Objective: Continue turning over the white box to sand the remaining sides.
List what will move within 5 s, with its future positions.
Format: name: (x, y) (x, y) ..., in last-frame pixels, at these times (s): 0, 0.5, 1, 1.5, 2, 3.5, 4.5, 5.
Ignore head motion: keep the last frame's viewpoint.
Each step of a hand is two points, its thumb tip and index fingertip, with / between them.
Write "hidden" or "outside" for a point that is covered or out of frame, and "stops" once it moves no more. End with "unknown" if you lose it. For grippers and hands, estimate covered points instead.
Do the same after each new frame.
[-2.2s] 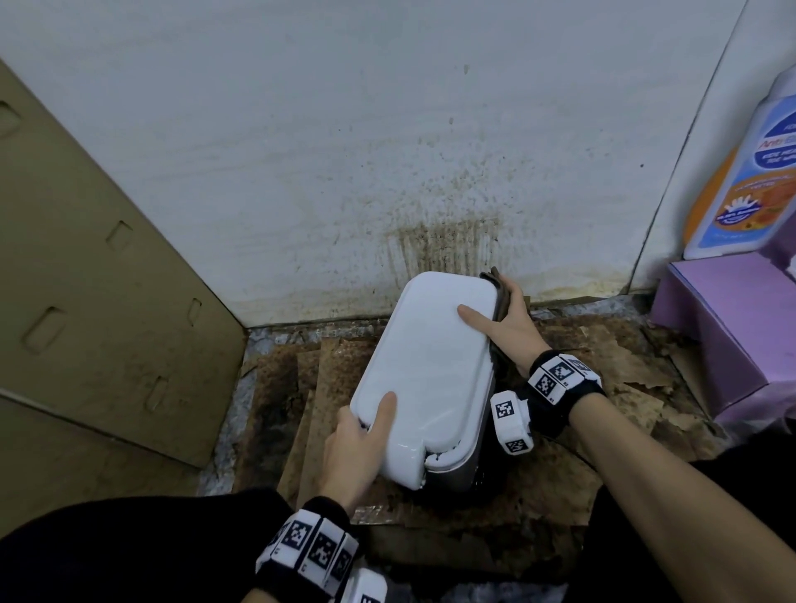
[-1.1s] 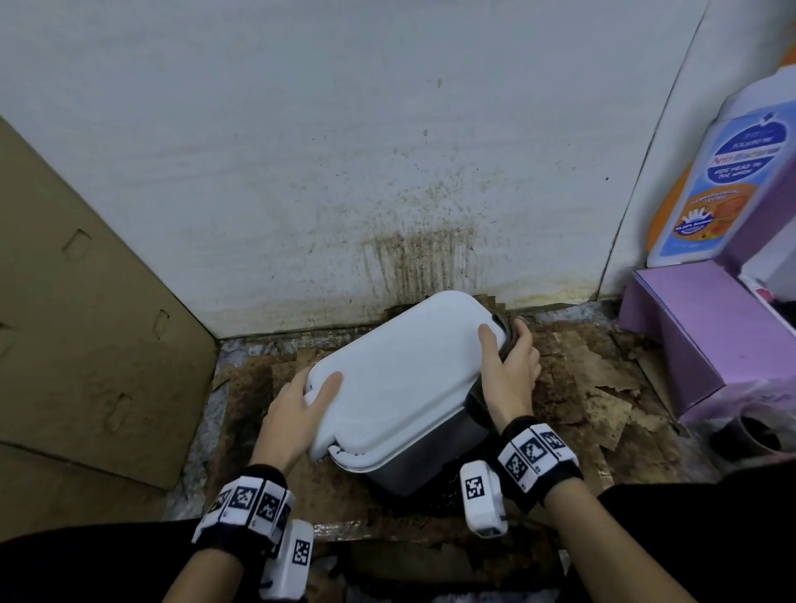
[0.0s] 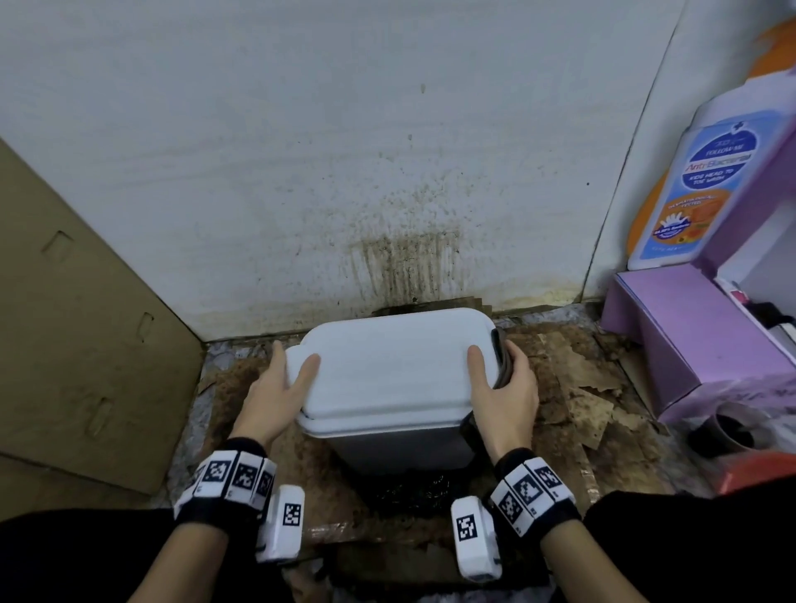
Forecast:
white lidded pedal bin: (396, 385) (394, 393) (375, 390) (412, 384) (382, 392) (335, 385) (319, 379) (313, 378)
dark folded sandpaper: (500, 367) (497, 385) (432, 349) (354, 347) (463, 339) (396, 354) (386, 355) (334, 340)
left hand: (313, 353)/(274, 338) (306, 355)/(284, 330) (305, 357)/(297, 331) (297, 358)/(295, 330) (300, 357)/(294, 329) (342, 323)/(332, 289) (295, 324)/(297, 296) (292, 328)/(293, 299)
right hand: (479, 345)/(505, 336) (522, 349)/(521, 338) (397, 357)/(416, 336) (333, 373)/(347, 339) (457, 346)/(468, 313) (404, 332)/(404, 312) (390, 374)/(392, 348) (344, 352)/(343, 321)

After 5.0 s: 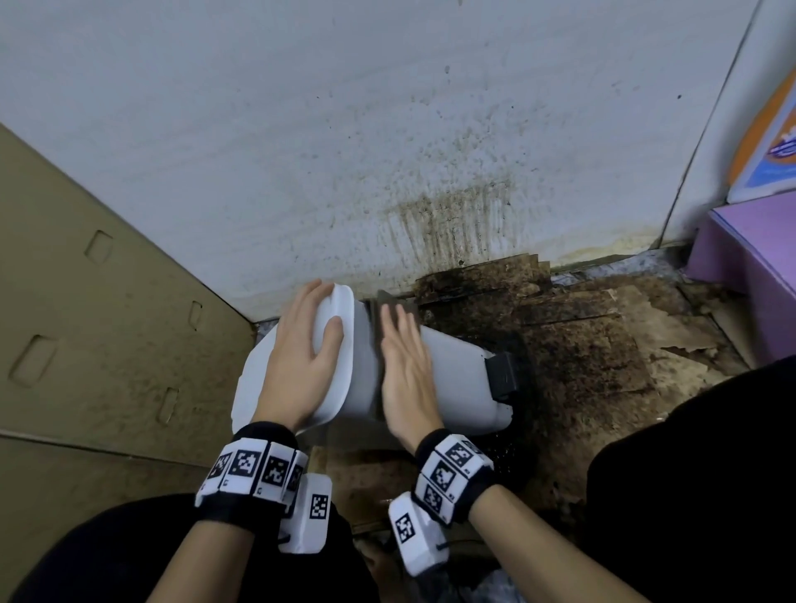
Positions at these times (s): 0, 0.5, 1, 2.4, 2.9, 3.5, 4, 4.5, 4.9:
dark folded sandpaper: (382, 326) (418, 330) (452, 343) (370, 331) (394, 337) (428, 337) (374, 318) (448, 340) (390, 324)
left hand: (334, 318)/(332, 284) (331, 317)/(330, 285) (331, 317)/(330, 284) (323, 323)/(323, 290) (315, 323)/(318, 290) (323, 320)/(325, 286) (341, 322)/(340, 288) stops
right hand: (394, 339)/(388, 303) (427, 353)/(421, 320) (458, 360)/(457, 331) (381, 335)/(377, 303) (405, 358)/(400, 321) (428, 357)/(430, 321) (381, 344)/(378, 305) (457, 352)/(453, 329) (401, 335)/(396, 303)

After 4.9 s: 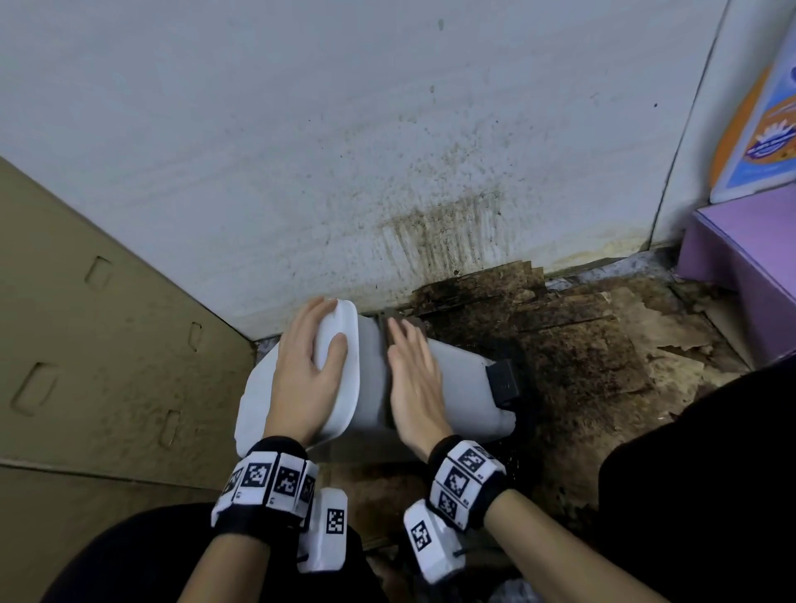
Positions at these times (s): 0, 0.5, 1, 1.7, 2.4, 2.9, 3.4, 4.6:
white lidded pedal bin: (371, 383) (375, 384) (373, 385) (363, 389) (368, 385) (354, 389) (367, 384) (361, 385)
dark folded sandpaper: (388, 336) (399, 336) (456, 352) (369, 329) (446, 356) (368, 332) (431, 350) (377, 337)
right hand: (399, 346)/(393, 315) (408, 357)/(401, 323) (461, 369)/(461, 343) (376, 358)/(370, 318) (454, 379)/(449, 350) (369, 363)/(366, 322) (440, 358)/(436, 334) (389, 369)/(384, 330)

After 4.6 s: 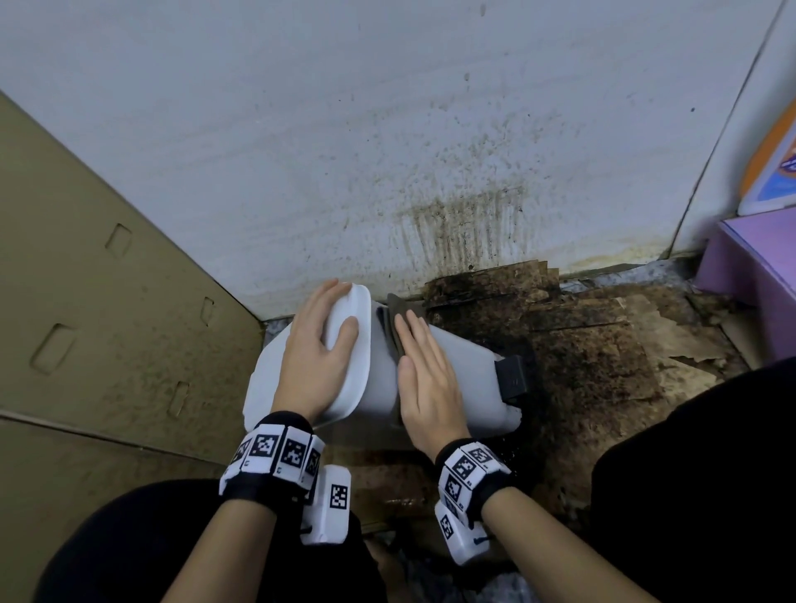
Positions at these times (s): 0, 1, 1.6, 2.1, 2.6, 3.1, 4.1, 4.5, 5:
dark folded sandpaper: (397, 323) (377, 303) (457, 344) (389, 330) (401, 321) (449, 346) (467, 356) (455, 355) (413, 341)
left hand: (350, 317)/(350, 286) (355, 318)/(353, 285) (347, 321)/(348, 287) (354, 321)/(355, 288) (354, 320)/(355, 286) (346, 323)/(349, 288) (347, 319)/(349, 285) (358, 317)/(359, 284) (371, 313)/(364, 276)
right hand: (407, 356)/(403, 317) (387, 323)/(381, 291) (468, 366)/(462, 338) (405, 331)/(397, 299) (415, 334)/(406, 308) (459, 345)/(451, 328) (469, 379)/(470, 350) (451, 368)/(457, 342) (407, 352)/(411, 320)

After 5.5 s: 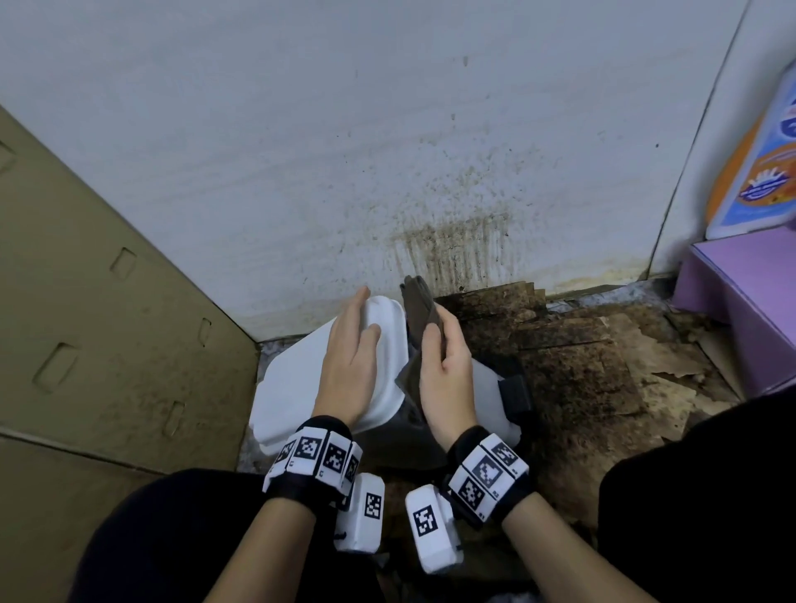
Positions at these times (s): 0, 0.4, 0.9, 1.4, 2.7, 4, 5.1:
white lidded pedal bin: (388, 383) (397, 383) (409, 384) (435, 384) (446, 388) (443, 390) (449, 388)
dark folded sandpaper: (418, 333) (419, 319) (468, 314) (527, 325) (559, 369) (536, 351) (507, 364)
left hand: (372, 324)/(366, 286) (388, 312)/(388, 280) (383, 332)/(386, 299) (349, 366)/(320, 363) (357, 342)/(342, 344) (422, 379)/(404, 386) (419, 381)/(404, 412)
right hand: (434, 327)/(429, 305) (427, 330)/(419, 302) (471, 327)/(466, 300) (505, 329)/(525, 299) (526, 362)/(570, 340) (504, 352)/(518, 331) (478, 371)/(495, 332)

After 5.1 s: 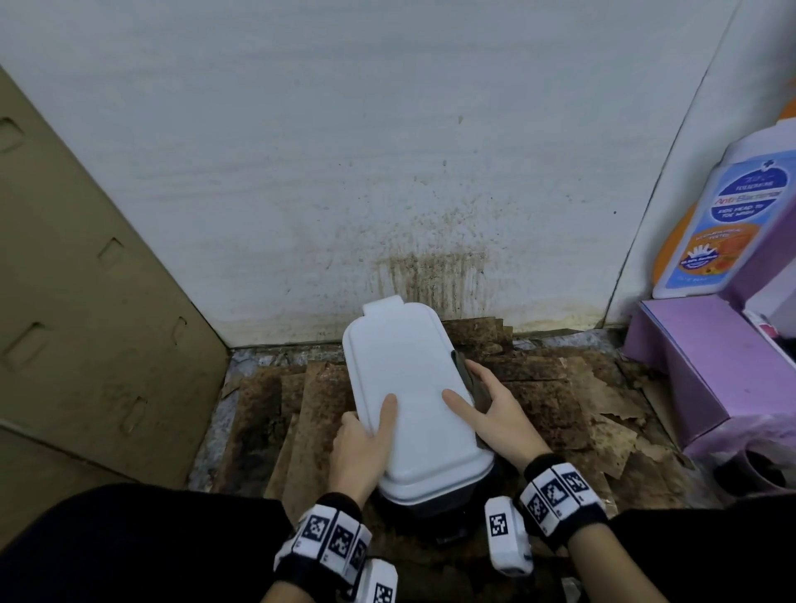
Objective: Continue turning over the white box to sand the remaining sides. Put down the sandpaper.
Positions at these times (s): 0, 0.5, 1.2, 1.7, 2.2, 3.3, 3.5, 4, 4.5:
white lidded pedal bin: (417, 404) (422, 401) (421, 408) (428, 392) (428, 392) (428, 392) (428, 392) (428, 392) hidden
dark folded sandpaper: (470, 385) (478, 402) (453, 365) (396, 422) (437, 439) (565, 378) (725, 364) outside outside
left hand: (390, 394)/(372, 423) (399, 397)/(378, 397) (375, 387)/(363, 381) (380, 392)/(371, 379) (399, 397)/(395, 392) (505, 329)/(497, 329) (647, 301)/(630, 303) outside outside
right hand: (444, 388)/(463, 356) (449, 403)/(482, 373) (460, 373)/(452, 339) (415, 432)/(392, 427) (472, 433)/(477, 429) (639, 373)/(623, 383) outside outside outside

